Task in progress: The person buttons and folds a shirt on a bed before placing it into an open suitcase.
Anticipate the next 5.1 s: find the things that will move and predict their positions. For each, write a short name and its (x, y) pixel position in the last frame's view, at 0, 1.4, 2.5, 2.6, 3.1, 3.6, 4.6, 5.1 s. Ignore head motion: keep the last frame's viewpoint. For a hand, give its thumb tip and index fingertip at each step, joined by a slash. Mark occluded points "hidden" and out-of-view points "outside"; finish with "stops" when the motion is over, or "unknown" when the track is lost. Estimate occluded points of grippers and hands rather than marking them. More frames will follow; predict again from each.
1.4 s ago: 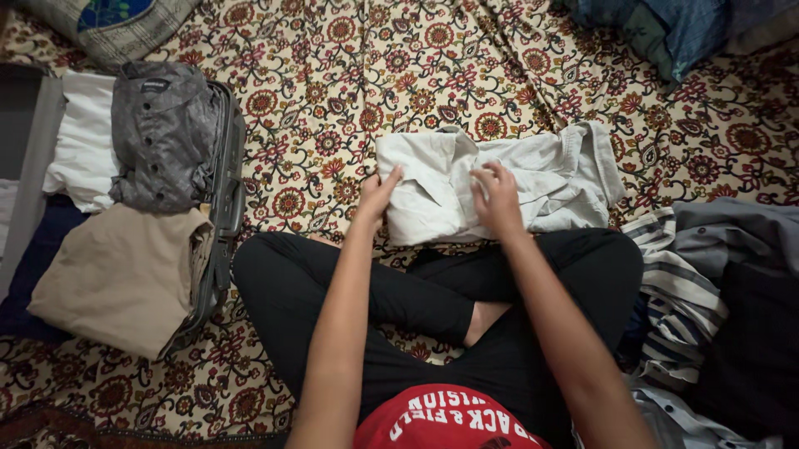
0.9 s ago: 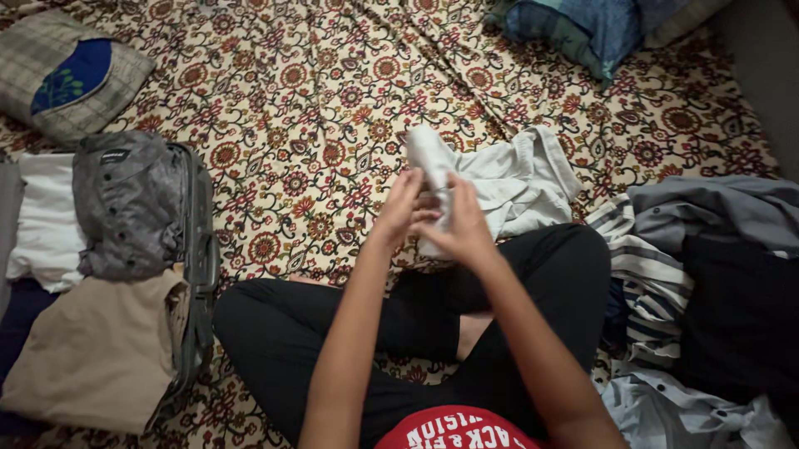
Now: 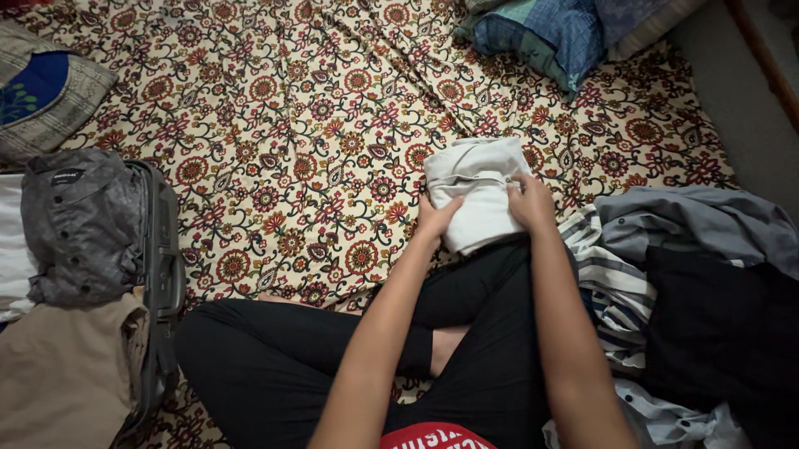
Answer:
white button-up shirt: (478, 195) (394, 218) (401, 229) (399, 228) (394, 209) (387, 211) (400, 227) (399, 224)
left hand: (463, 197)/(434, 193) (367, 240)/(359, 244) (338, 221)/(325, 213) (355, 198)/(331, 184) (343, 207)/(338, 198) (336, 191)/(336, 185) (359, 224)/(342, 225) (361, 236)/(364, 232)
right hand: (509, 186)/(515, 179) (438, 215)/(441, 229) (439, 209)/(454, 202) (438, 191)/(451, 178) (416, 161)/(419, 147) (408, 179)/(420, 154) (432, 196)/(441, 191) (427, 208)/(435, 198)

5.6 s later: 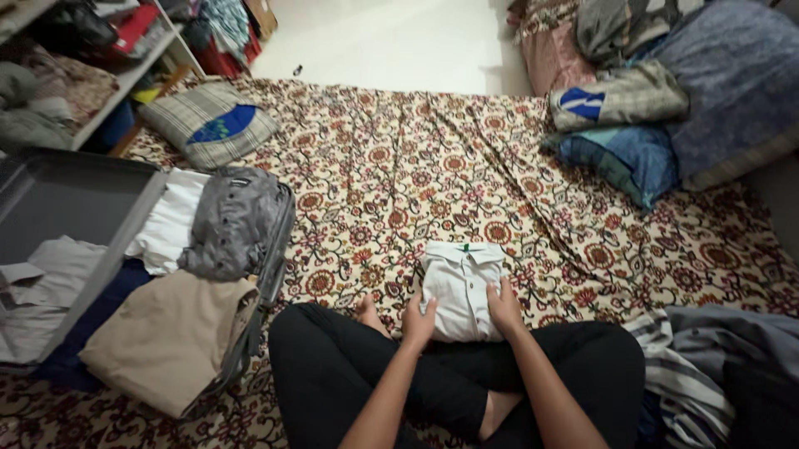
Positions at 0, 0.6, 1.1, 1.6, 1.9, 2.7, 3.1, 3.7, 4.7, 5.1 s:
left hand: (435, 299)/(426, 295) (438, 292)/(429, 268) (471, 300)/(462, 269) (470, 300)/(462, 270) (470, 300)/(458, 269) (449, 281)/(423, 263) (445, 277)/(427, 255) (445, 297)/(436, 306) (446, 286)/(432, 292) (452, 292)/(444, 296)
right hand: (489, 283)/(501, 274) (488, 281)/(498, 270) (476, 284)/(496, 265) (476, 283)/(495, 261) (474, 286)/(476, 267) (490, 278)/(505, 265) (490, 277)/(501, 265) (492, 283)/(506, 281) (491, 279)/(500, 289) (488, 280)/(481, 287)

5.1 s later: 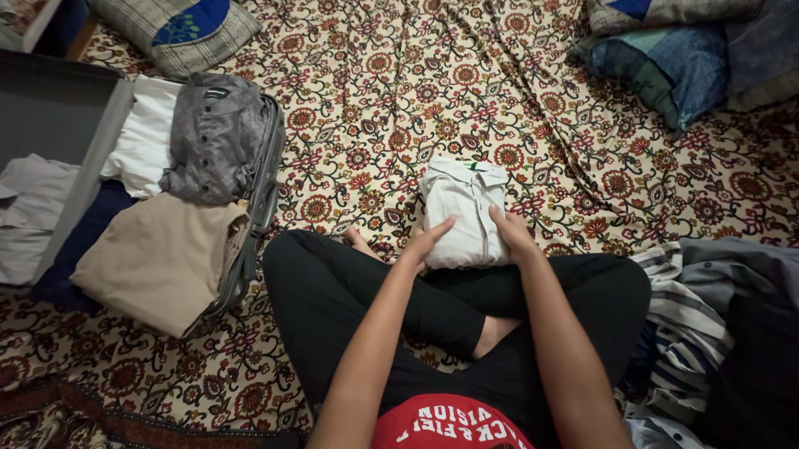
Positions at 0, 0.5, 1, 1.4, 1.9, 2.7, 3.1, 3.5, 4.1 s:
white button-up shirt: (464, 215) (451, 218) (417, 250) (384, 258) (308, 258) (98, 121) (130, 114) stops
left hand: (452, 220)/(443, 224) (428, 233)/(432, 212) (306, 278)/(360, 236) (354, 317)/(349, 275) (296, 320)/(278, 282) (97, 172)/(110, 152) (120, 142)/(123, 142) (137, 143)/(108, 185) (139, 165)/(123, 170)
right hand: (491, 207)/(483, 215) (480, 223)/(464, 218) (455, 260)/(433, 254) (422, 265)/(404, 261) (363, 268)/(355, 250) (307, 311)/(287, 292) (308, 303)/(291, 287) stops

